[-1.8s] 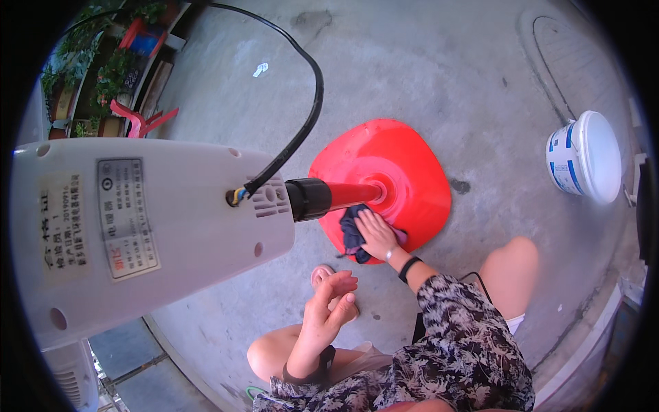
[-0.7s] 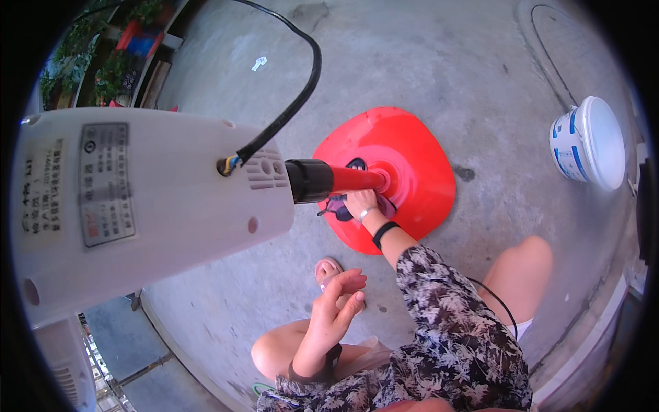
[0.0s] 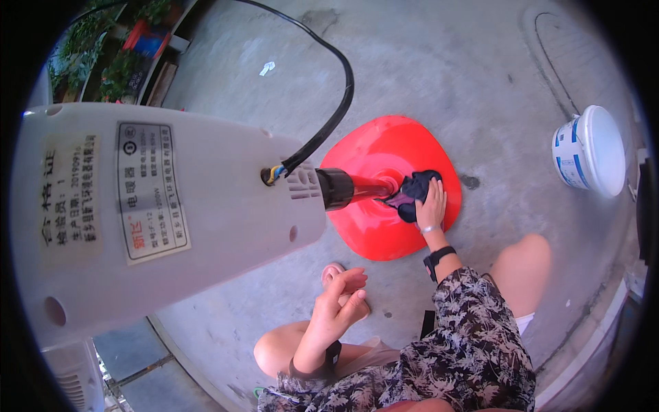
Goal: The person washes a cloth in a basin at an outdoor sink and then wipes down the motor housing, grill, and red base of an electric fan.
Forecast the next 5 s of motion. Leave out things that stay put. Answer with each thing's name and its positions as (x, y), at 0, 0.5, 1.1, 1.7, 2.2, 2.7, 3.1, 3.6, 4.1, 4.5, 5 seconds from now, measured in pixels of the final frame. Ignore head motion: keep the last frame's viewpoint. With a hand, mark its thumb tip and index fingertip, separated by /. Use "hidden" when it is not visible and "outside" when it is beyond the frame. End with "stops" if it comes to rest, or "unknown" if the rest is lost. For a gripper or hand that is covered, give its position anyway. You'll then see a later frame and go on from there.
dark navy and purple cloth: (415, 195) (395, 162) (391, 248) (355, 160) (354, 223) (411, 156) (377, 138) (433, 168) (411, 233) (387, 258) (369, 246)
right hand: (415, 199)/(429, 179) (375, 175)/(369, 170) (373, 261)/(365, 249) (333, 164)/(340, 148) (350, 254)/(341, 240) (385, 161)/(383, 150) (357, 144)/(357, 137) (411, 156)/(431, 144) (396, 234)/(406, 219) (390, 215)/(386, 220) (382, 261)/(386, 269)

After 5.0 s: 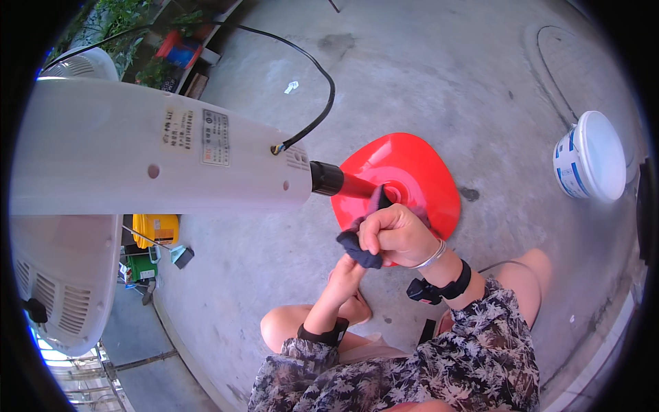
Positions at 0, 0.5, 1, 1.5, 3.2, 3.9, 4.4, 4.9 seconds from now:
dark navy and purple cloth: (367, 237) (358, 238) (339, 234) (342, 169) (351, 212) (339, 182) (374, 192) (371, 219)
left hand: (372, 263)/(368, 244) (337, 248)/(331, 240) (305, 257)/(295, 243) (313, 239)/(313, 226) (343, 236)/(342, 226) (333, 239)/(330, 229) (336, 246)/(335, 235) (334, 253)/(334, 241)
right hand: (373, 243)/(374, 248) (363, 220)/(360, 197) (363, 217)/(362, 208) (319, 197)/(331, 152) (317, 188)/(312, 168) (329, 194)/(336, 163) (394, 220)/(394, 206) (383, 220)/(393, 216)

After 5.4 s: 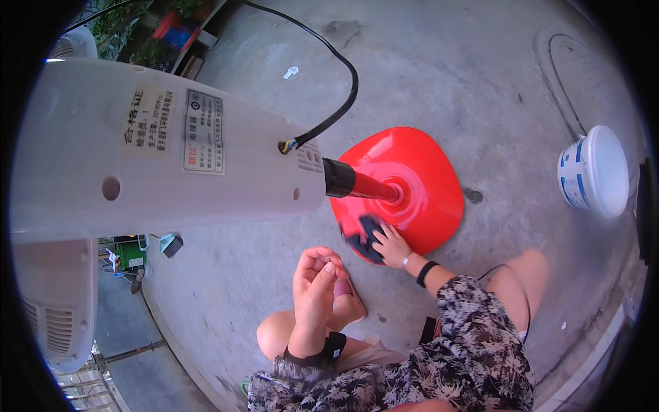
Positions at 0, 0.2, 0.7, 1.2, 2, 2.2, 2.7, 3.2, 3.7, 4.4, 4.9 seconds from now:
dark navy and purple cloth: (366, 238) (418, 225) (425, 165) (395, 228) (384, 220) (379, 216) (394, 213) (277, 242) (203, 166) (227, 131) (266, 185)
left hand: (332, 263)/(331, 251) (330, 268)/(328, 255) (338, 271)/(335, 259) (337, 230)/(331, 214) (366, 239)/(342, 194) (383, 237)/(356, 191) (398, 224)/(369, 189) (251, 235)/(244, 218) (195, 178)/(188, 150) (243, 123)/(199, 97) (241, 153)/(221, 129)
right hand: (385, 250)/(381, 241) (414, 216)/(410, 205) (421, 159)/(422, 150) (404, 233)/(391, 210) (387, 221)/(370, 203) (388, 218)/(376, 200) (397, 211)/(389, 191) (384, 232)/(392, 169) (343, 171)/(390, 92) (354, 169)/(405, 98) (438, 252)/(446, 235)

